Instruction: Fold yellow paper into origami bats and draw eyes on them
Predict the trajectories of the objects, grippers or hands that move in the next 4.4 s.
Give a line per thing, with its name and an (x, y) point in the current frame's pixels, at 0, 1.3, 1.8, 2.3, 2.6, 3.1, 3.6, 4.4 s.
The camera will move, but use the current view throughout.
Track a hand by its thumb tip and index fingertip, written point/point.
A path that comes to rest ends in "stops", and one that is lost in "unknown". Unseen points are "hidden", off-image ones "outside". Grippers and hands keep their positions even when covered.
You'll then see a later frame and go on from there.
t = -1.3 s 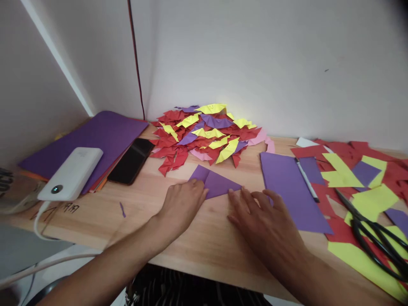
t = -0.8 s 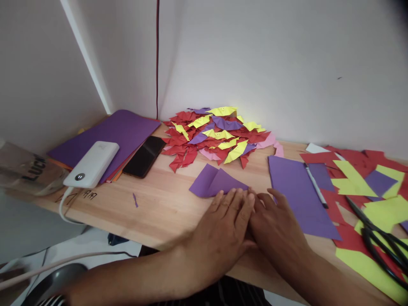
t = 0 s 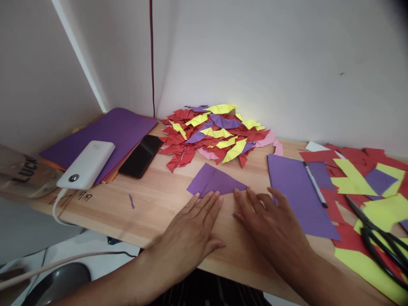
folded purple paper: (214, 182) (207, 188) (211, 224) (212, 228) (208, 229) (208, 223) (212, 228) (212, 230)
left hand: (225, 244)/(223, 202) (206, 235)/(214, 212) (205, 279)/(216, 250) (198, 277)/(215, 256) (202, 277)/(217, 254) (201, 276)/(217, 254) (200, 276)/(216, 254) (190, 279)/(210, 260)
right hand: (241, 208)/(238, 191) (211, 233)/(209, 203) (213, 282)/(215, 243) (232, 286)/(234, 248) (215, 285)/(214, 243) (221, 247)/(223, 213) (220, 285)/(225, 240) (240, 294)/(245, 249)

